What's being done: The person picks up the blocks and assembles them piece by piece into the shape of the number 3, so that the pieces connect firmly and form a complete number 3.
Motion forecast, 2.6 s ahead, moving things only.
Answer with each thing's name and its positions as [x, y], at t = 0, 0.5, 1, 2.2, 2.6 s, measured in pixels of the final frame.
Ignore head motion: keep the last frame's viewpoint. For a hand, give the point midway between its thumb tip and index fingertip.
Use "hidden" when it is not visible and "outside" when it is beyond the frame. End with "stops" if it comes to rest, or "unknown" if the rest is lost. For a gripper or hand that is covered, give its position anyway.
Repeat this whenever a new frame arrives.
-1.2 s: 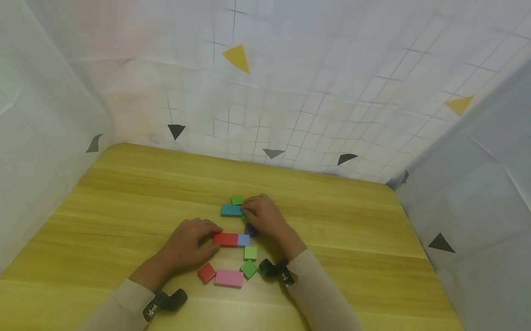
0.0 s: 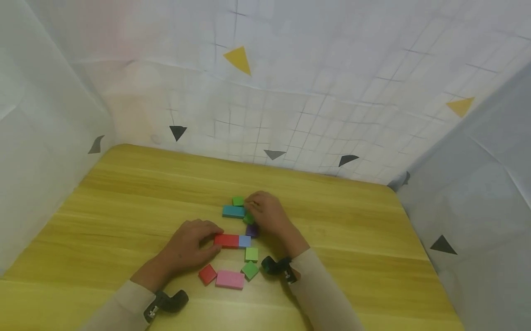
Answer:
light green square block: [238, 201] [238, 202] [238, 201] [226, 198] [223, 198]
right hand: [250, 204] [247, 202] [245, 201] [236, 198] [234, 199]

